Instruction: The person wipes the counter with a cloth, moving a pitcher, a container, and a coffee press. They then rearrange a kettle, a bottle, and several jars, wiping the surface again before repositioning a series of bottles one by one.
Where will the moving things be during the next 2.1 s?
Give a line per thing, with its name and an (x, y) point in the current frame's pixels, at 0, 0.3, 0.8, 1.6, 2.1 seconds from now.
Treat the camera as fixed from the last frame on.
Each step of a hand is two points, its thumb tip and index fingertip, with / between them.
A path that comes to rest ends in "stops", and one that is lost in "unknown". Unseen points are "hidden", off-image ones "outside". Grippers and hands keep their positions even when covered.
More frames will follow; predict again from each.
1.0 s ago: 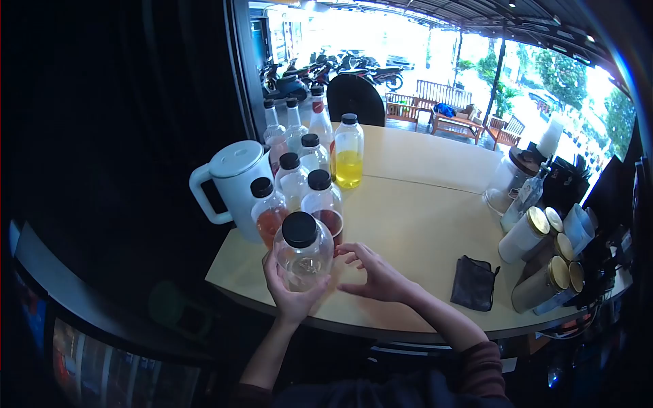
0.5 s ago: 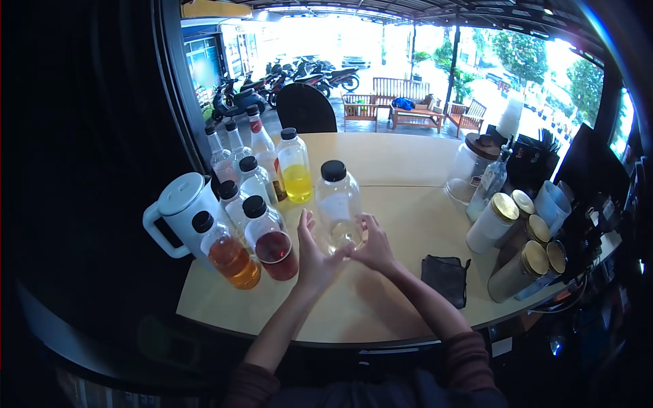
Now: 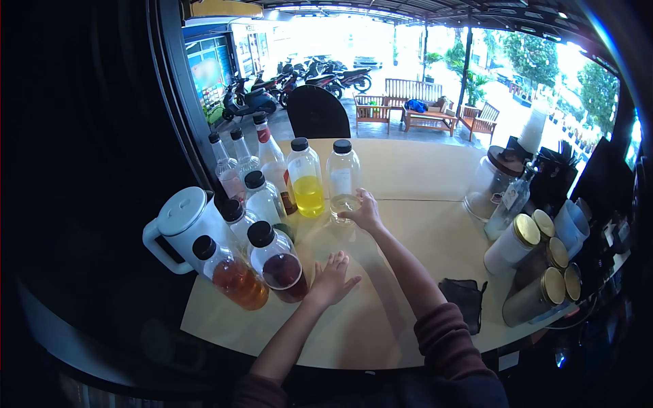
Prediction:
black-capped bottle of dark red syrup: (278, 263) (278, 263) (278, 263) (276, 264) (316, 257)
left hand: (360, 276)/(342, 253) (361, 277)/(342, 253) (363, 278)/(343, 252) (246, 300)/(216, 291) (258, 285)/(221, 269)
right hand: (339, 212)/(359, 187) (332, 206)/(352, 180) (331, 208)/(354, 180) (282, 303)/(301, 245) (313, 283)/(331, 239)

